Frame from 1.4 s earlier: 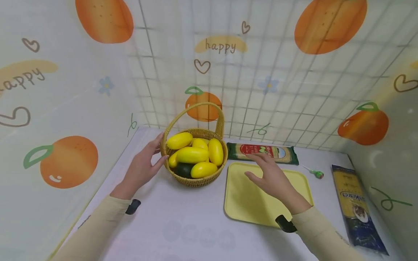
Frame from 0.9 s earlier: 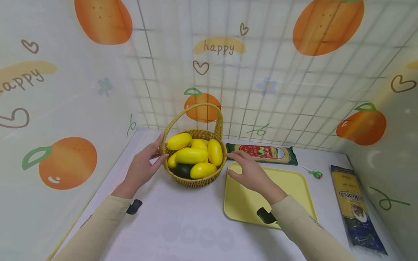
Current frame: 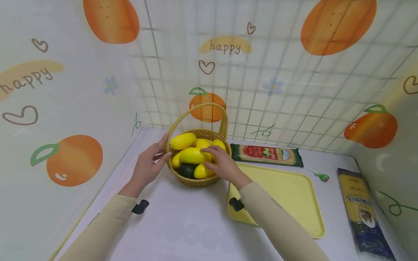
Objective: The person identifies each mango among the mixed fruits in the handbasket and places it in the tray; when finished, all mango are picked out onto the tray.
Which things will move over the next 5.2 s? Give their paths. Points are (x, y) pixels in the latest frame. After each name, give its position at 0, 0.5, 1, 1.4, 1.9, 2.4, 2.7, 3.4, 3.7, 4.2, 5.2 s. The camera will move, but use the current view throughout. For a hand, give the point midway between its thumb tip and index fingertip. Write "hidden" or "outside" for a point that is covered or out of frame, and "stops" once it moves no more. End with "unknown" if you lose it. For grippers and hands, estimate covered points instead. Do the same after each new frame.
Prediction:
yellow mango: (195, 156) (193, 155) (196, 154) (202, 154) (235, 161) (250, 173) (250, 176) (246, 176) stops
right hand: (201, 157) (196, 154) (195, 153) (201, 152) (234, 159) (250, 171) (249, 173) (246, 174) (246, 173) (237, 167) (201, 170)

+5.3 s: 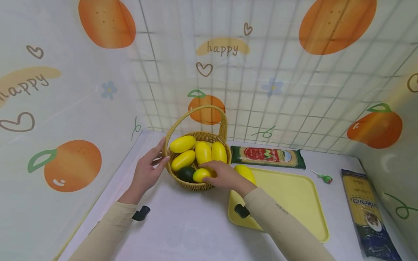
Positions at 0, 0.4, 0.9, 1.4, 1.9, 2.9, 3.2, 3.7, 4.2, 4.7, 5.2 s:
yellow mango: (204, 175) (200, 172) (197, 173) (198, 173) (202, 171) (270, 176) (274, 180) (272, 180) (269, 180) (269, 177) (269, 177)
right hand: (200, 173) (197, 169) (200, 171) (199, 172) (200, 171) (267, 176) (272, 180) (270, 183) (267, 180) (249, 171) (224, 156)

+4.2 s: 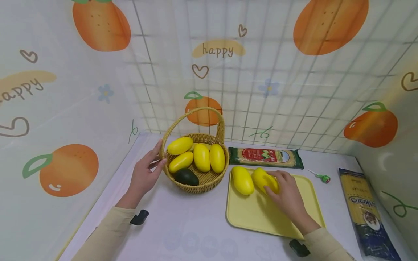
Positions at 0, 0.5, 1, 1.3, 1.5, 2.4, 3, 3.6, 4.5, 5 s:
yellow mango: (180, 146) (180, 146) (180, 146) (180, 146) (180, 146) (179, 146) (177, 153) (179, 156) (225, 165) (282, 174)
right hand: (265, 181) (246, 172) (222, 157) (203, 150) (195, 149) (180, 145) (176, 153) (177, 155) (224, 165) (279, 174)

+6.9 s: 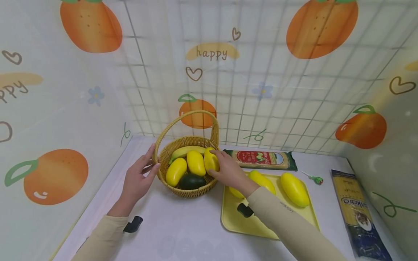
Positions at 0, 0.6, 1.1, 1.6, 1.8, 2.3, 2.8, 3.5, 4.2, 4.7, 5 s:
yellow mango: (211, 161) (205, 158) (202, 158) (200, 158) (202, 157) (222, 173) (238, 204) (239, 213) stops
right hand: (208, 160) (203, 158) (201, 159) (199, 157) (201, 156) (219, 172) (234, 203) (234, 212) (223, 181) (197, 161) (191, 161)

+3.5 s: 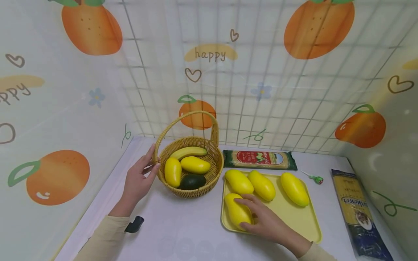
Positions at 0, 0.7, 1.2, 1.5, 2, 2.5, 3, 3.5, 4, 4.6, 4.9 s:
yellow mango: (195, 165) (195, 165) (194, 164) (191, 163) (189, 163) (201, 163) (252, 192) (270, 212) stops
right hand: (234, 212) (223, 181) (196, 161) (191, 162) (189, 163) (203, 164) (250, 191) (266, 211) (261, 200) (210, 179) (189, 172)

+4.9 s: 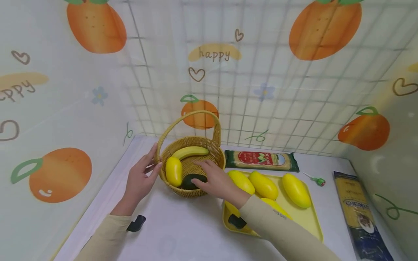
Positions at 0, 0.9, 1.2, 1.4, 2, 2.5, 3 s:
yellow mango: (174, 171) (171, 170) (170, 169) (171, 166) (193, 162) (244, 181) (296, 201)
right hand: (191, 172) (173, 168) (172, 168) (172, 165) (193, 161) (242, 178) (290, 201)

